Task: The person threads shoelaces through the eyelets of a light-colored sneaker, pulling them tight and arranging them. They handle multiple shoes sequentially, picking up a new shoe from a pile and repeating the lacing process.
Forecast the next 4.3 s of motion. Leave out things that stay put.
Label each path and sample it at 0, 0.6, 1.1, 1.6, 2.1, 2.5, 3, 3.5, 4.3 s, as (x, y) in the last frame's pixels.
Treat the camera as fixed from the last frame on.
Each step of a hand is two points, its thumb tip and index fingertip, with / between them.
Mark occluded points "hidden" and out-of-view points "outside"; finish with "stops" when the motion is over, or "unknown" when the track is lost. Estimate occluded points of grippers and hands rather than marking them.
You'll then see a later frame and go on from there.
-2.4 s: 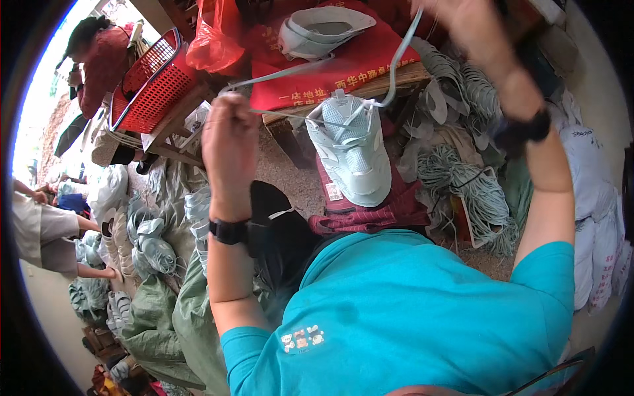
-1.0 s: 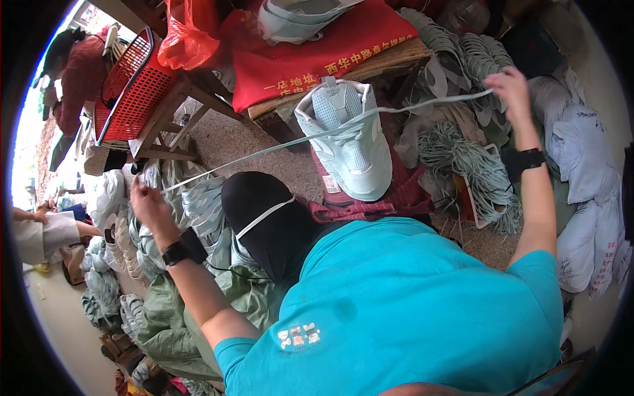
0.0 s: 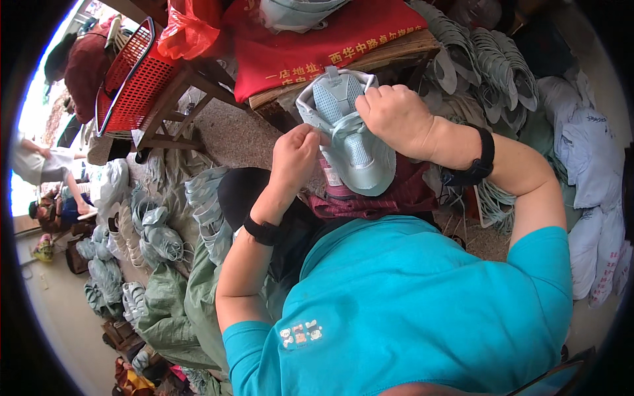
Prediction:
light blue laced sneaker upper: (350, 136) (354, 136) (353, 136) (350, 136) (353, 137) (354, 137) (349, 142) (340, 152) (345, 124)
light blue flat shoelace: (346, 126) (349, 127) (348, 125) (339, 132) (351, 121) (351, 122) (341, 124) (320, 136) (345, 127)
left hand: (316, 134)/(324, 141) (316, 128)/(316, 110) (326, 118)/(321, 120) (309, 103)/(312, 107) (337, 118)/(331, 107) (341, 115)/(335, 109) (327, 115)/(318, 107) (310, 112)/(310, 105) (317, 126)/(316, 124)
right hand: (375, 113)/(375, 109) (383, 107)/(370, 94) (360, 101)/(365, 102) (366, 101)/(362, 99) (356, 100)/(352, 89) (360, 107)/(347, 92) (353, 105)/(344, 96) (319, 136)/(314, 136) (325, 227)/(311, 232)

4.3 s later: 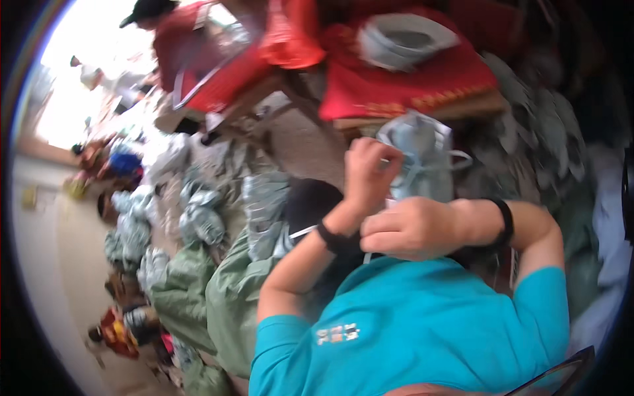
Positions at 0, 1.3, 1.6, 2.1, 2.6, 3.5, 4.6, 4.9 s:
light blue laced sneaker upper: (421, 163) (425, 176) (426, 177) (421, 172) stops
left hand: (394, 159)/(394, 157) (409, 152)/(411, 140) (414, 153)/(410, 141) (380, 148)/(378, 147) (365, 157)/(364, 144) (391, 160)/(384, 157) (351, 142)/(347, 136) (372, 169)/(370, 168)
right hand: (385, 247)/(373, 247) (436, 150)/(438, 145) (436, 148)/(440, 145) (491, 115)/(493, 113) (474, 143)/(469, 133) (446, 155)/(441, 147) (466, 146)/(461, 144) (459, 137)/(456, 153)

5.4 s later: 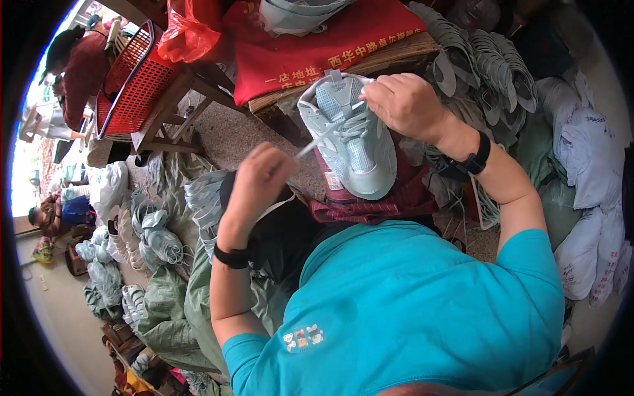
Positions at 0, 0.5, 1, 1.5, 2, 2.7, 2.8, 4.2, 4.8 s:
left hand: (292, 165)/(286, 165) (259, 122)/(269, 122) (203, 146)/(205, 142) (173, 165)/(179, 154) (281, 122)/(288, 117) (303, 117)/(309, 117) (303, 118)/(309, 118) (314, 125)/(306, 123) (312, 118)/(304, 115)
right hand: (366, 99)/(365, 86) (376, 82)/(367, 99) (439, 49)/(419, 46) (453, 89)/(447, 84) (387, 85)/(385, 91) (381, 100)/(378, 109) (381, 101)/(379, 110) (378, 106)/(375, 91) (376, 104)/(374, 93)

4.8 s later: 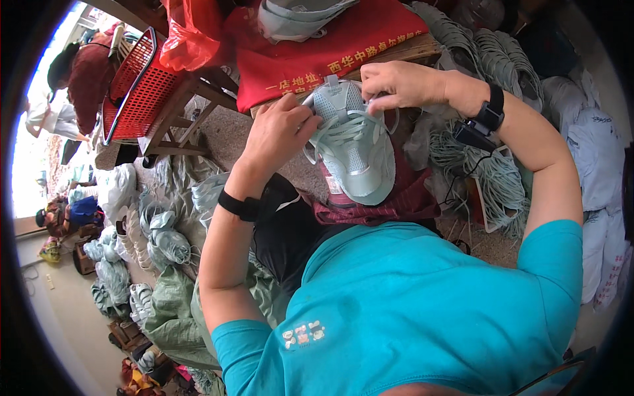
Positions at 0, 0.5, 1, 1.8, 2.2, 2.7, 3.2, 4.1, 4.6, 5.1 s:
light blue laced sneaker upper: (353, 144) (345, 149) (353, 150) (351, 142) (350, 144) (352, 144) (353, 144) (361, 125) outside (337, 2)
light blue flat shoelace: (348, 130) (338, 137) (346, 133) (347, 127) (344, 129) (346, 128) (346, 129) (365, 159) hidden hidden
nested pale sneaker uppers: (300, 18) (300, 18) (300, 18) (300, 18) (300, 18) (300, 18) (300, 18) (300, 18) (287, 16) (292, 22)
left hand: (312, 125)/(305, 122) (299, 87)/(311, 94) (318, 106)/(332, 102) (297, 128)/(306, 133) (304, 125)/(310, 136) (305, 125)/(302, 113) (322, 94)/(320, 97) (306, 139)/(293, 106) (254, 168)/(250, 167) (255, 172)/(252, 173)
right hand: (375, 110)/(374, 99) (330, 96)/(334, 106) (297, 78)/(291, 85) (380, 100)/(379, 94) (377, 97)/(370, 87) (373, 102)/(371, 95) (338, 80)/(346, 83) (409, 50)/(354, 63) (294, 14)/(306, 2) (313, 45)/(312, 15)

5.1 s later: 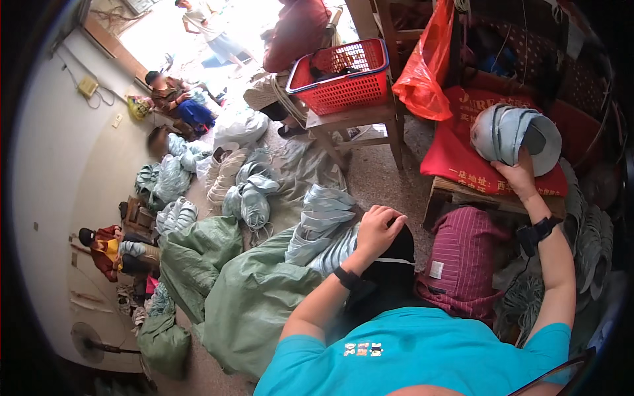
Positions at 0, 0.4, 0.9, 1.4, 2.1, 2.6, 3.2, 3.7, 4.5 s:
light blue laced sneaker upper: (525, 139) (521, 118) (515, 123) stops
nested pale sneaker uppers: (492, 133) (491, 101) (482, 108) stops
left hand: (403, 219)/(399, 217) (401, 216)/(396, 216) (395, 217)/(390, 218) (398, 216)/(392, 216) (399, 215)/(394, 216) (414, 213)/(408, 216) (405, 214)/(399, 218) (417, 210)/(411, 216) (430, 197)/(429, 205)
right hand: (495, 160)/(506, 137) (489, 127)/(496, 114) (506, 148)/(513, 132) (458, 248)/(455, 241) (470, 252)/(466, 247) (481, 255)/(477, 251) (478, 253)/(475, 248) (484, 255)/(481, 251) (494, 259)/(490, 254)

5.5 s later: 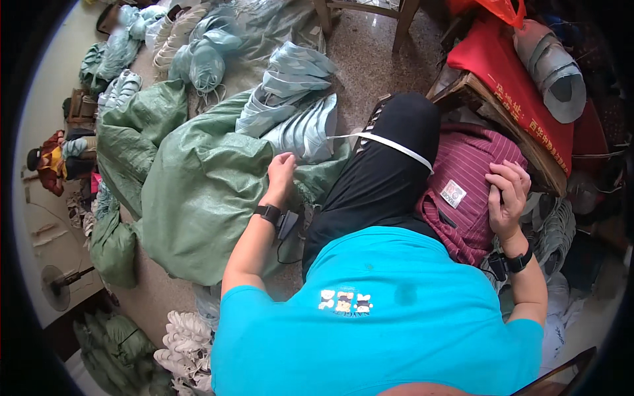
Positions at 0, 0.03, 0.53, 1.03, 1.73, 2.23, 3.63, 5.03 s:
bunch of unlaced light blue sneaker uppers: (297, 68) (297, 68) (302, 62) (303, 70) (255, 41) (411, 10) (508, 196) (494, 188)
left hand: (296, 150)/(296, 149) (296, 150)/(296, 149) (321, 72)/(314, 58) (300, 69)/(300, 67) (254, 60)/(251, 57) (390, 83)/(390, 69) (510, 176)/(519, 137) (503, 155)/(501, 125)
right hand: (496, 185)/(493, 178) (495, 185)/(492, 178) (498, 189)/(494, 180) (491, 188)/(488, 179) (482, 174)/(481, 169) (495, 118)/(420, 124) (526, 149)/(523, 140) (521, 159)/(515, 151)

